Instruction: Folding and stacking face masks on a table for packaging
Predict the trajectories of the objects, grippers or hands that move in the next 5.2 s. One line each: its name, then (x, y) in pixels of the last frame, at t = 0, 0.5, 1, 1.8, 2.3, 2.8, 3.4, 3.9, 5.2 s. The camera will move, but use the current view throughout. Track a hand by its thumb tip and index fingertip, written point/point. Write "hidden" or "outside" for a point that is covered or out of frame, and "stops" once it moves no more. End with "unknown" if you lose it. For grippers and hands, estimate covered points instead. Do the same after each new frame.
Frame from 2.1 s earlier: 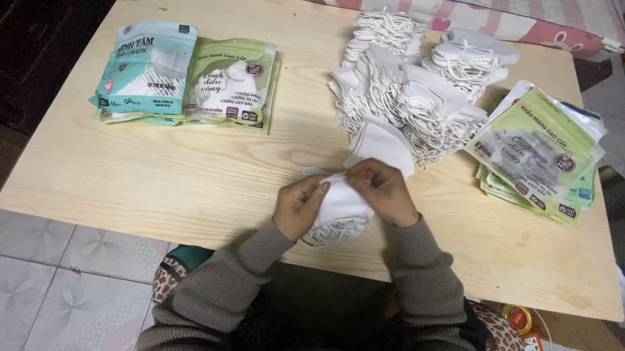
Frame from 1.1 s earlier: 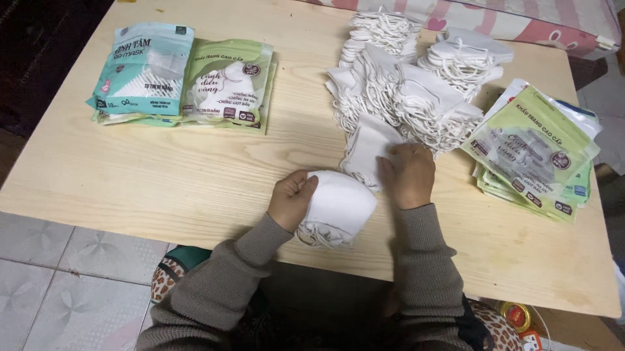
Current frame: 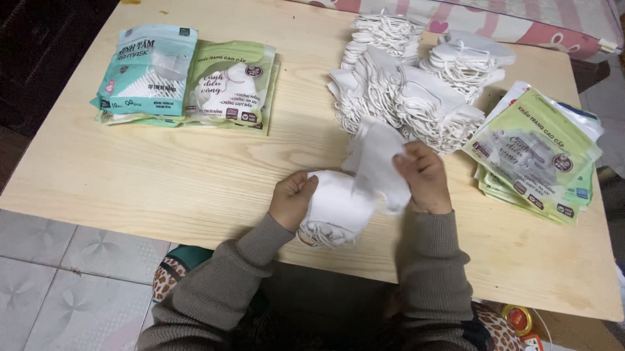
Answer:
white face mask: (381, 171) (339, 197) hidden hidden hidden hidden hidden hidden hidden
white face mask: hidden (378, 143) (374, 144) (387, 159) (343, 193) hidden hidden hidden hidden
white face mask: hidden hidden hidden hidden (377, 141) (374, 147) (387, 150) (346, 199) hidden
left hand: (313, 179)/(319, 179) (307, 169)/(319, 169) (309, 169)/(317, 163) (315, 179)/(322, 177) (308, 168)/(320, 168) (322, 176)/(327, 170) (324, 186)/(333, 177) (323, 179)/(332, 178) (315, 170)/(329, 167)
right hand: (393, 154)/(400, 148) (351, 181)/(352, 178) (379, 167)/(393, 154) (409, 148)/(412, 147) (352, 177)/(353, 175) (379, 168)/(397, 154) (413, 144)/(416, 142) (349, 181)/(347, 176) (361, 177)/(362, 183)

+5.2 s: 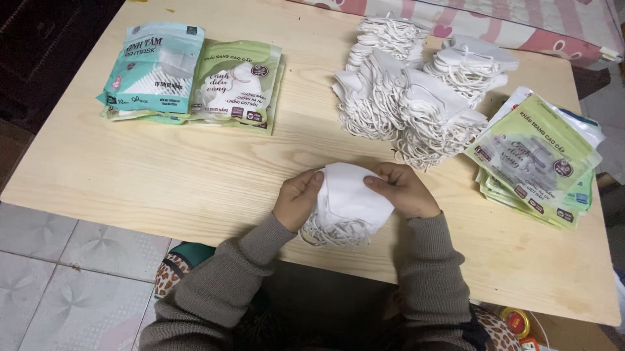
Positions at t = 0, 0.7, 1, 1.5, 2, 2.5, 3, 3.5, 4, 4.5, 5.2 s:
stack of white face masks: (347, 203) (339, 212) (320, 220) (363, 160) (367, 140) stops
stack of white face masks: hidden (337, 178) (289, 149) (310, 168) (341, 199) (338, 195) (324, 191) (340, 201) stops
white face mask: hidden hidden hidden hidden hidden (390, 149) (357, 193) (345, 202) hidden hidden hidden
white face mask: hidden hidden hidden hidden hidden hidden hidden hidden hidden (380, 159) (346, 198)
left hand: (320, 171)/(334, 168) (310, 162)/(323, 159) (253, 138)/(265, 131) (272, 148)/(284, 144) (320, 169)/(330, 175) (319, 168)/(328, 175) (315, 166)/(324, 173) (321, 167)/(331, 175) (323, 172)/(332, 176) (324, 171)/(333, 174) (319, 170)/(328, 167)
right hand: (365, 179)/(366, 184) (374, 167)/(368, 159) (327, 213)/(339, 168) (385, 164)/(401, 135) (395, 154)/(402, 142) (402, 146)/(402, 149) (367, 166)/(372, 161) (347, 177)/(349, 173) (364, 161)/(364, 160) (395, 162)/(400, 155) (349, 179)/(351, 173)

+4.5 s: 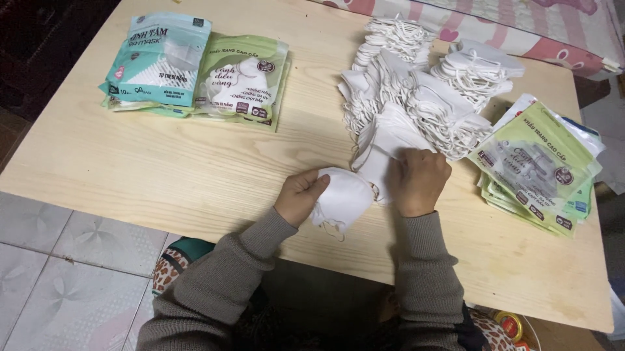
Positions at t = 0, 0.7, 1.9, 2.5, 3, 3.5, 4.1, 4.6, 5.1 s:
white face mask: (384, 161) (348, 200) hidden hidden hidden hidden hidden hidden hidden
white face mask: hidden hidden (382, 163) (380, 169) (379, 169) (381, 166) (387, 168) (357, 196) (347, 201)
right hand: (398, 165)/(404, 158) (352, 180)/(355, 174) (393, 165)/(407, 149) (398, 165)/(403, 160) (400, 160)/(400, 160) (396, 166)/(402, 160) (417, 150)/(426, 152) (364, 172)/(368, 168) (350, 177)/(353, 175)

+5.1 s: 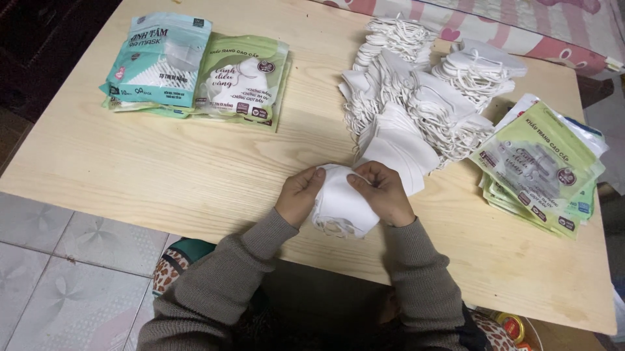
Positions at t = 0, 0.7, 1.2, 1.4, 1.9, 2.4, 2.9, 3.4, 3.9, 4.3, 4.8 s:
white face mask: hidden (382, 166) (388, 170) (360, 198) (349, 204) hidden hidden hidden hidden hidden hidden
white face mask: hidden hidden hidden hidden hidden (385, 162) (411, 159) (355, 207) (351, 208) hidden hidden
left hand: (322, 166)/(334, 170) (327, 173)/(333, 171) (322, 174)/(329, 170) (323, 171)/(330, 167) (333, 177)/(337, 171) (331, 176)/(336, 165) (326, 175)/(331, 163) (332, 175)/(336, 169) (333, 182)/(336, 176) stops
right hand: (350, 177)/(354, 175) (387, 169)/(403, 156) (415, 150)/(421, 151) (369, 170)/(373, 167) (351, 180)/(355, 177) (387, 170)/(403, 154) (440, 150)/(449, 152) (356, 185)/(357, 179) (352, 182)/(354, 176) (402, 160)/(424, 134) (407, 159)/(418, 143)

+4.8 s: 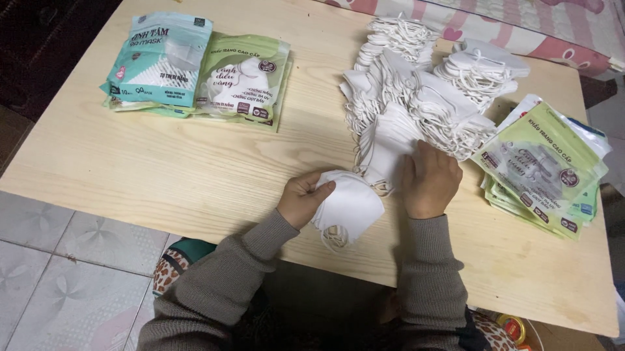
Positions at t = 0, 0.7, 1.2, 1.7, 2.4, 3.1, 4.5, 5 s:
stack of white face masks: (348, 207) (346, 206) (341, 205) (345, 202) (347, 203) (348, 204) (336, 199) (342, 199)
white face mask: (392, 153) (393, 158) (400, 176) (349, 199) hidden hidden hidden hidden
white face mask: hidden hidden hidden hidden hidden (387, 157) (364, 185) (345, 195)
left hand: (336, 179)/(339, 172) (335, 179)/(338, 173) (332, 178)/(335, 170) (323, 170)/(330, 164) (338, 179)/(340, 164) (338, 182)/(339, 165) (323, 173)/(326, 164) (325, 174)/(326, 166)
right hand: (408, 160)/(420, 143) (416, 151)/(420, 152) (422, 157)/(435, 157) (358, 181)/(364, 171) (380, 163)/(380, 161) (400, 165)/(414, 150) (373, 177)/(384, 150) (362, 172)/(366, 159)

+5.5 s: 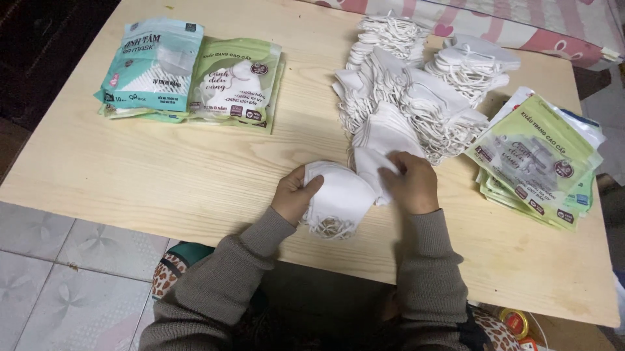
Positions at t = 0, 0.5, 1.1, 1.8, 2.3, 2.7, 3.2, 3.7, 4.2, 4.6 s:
stack of white face masks: (337, 198) (338, 194) (314, 184) (325, 175) (327, 175) (326, 180) (325, 189) (318, 184) (334, 169) (314, 198)
white face mask: (378, 170) (344, 188) hidden hidden hidden hidden hidden hidden hidden hidden
left hand: (322, 175)/(322, 165) (314, 167)/(320, 167) (300, 161)/(286, 144) (288, 147)/(299, 144) (288, 152)/(302, 142) (293, 159)/(307, 149) (295, 145)/(320, 163) (313, 174)/(313, 161) (309, 162)/(297, 139) (297, 155)/(307, 160)
right hand: (380, 171)/(389, 164) (351, 180)/(354, 171) (344, 186)/(331, 157) (326, 208)/(342, 151) (318, 198)/(348, 139) (326, 194)/(349, 148) (343, 212)/(335, 175) (360, 170)/(372, 145) (340, 179)/(354, 164) (309, 209)/(318, 190)

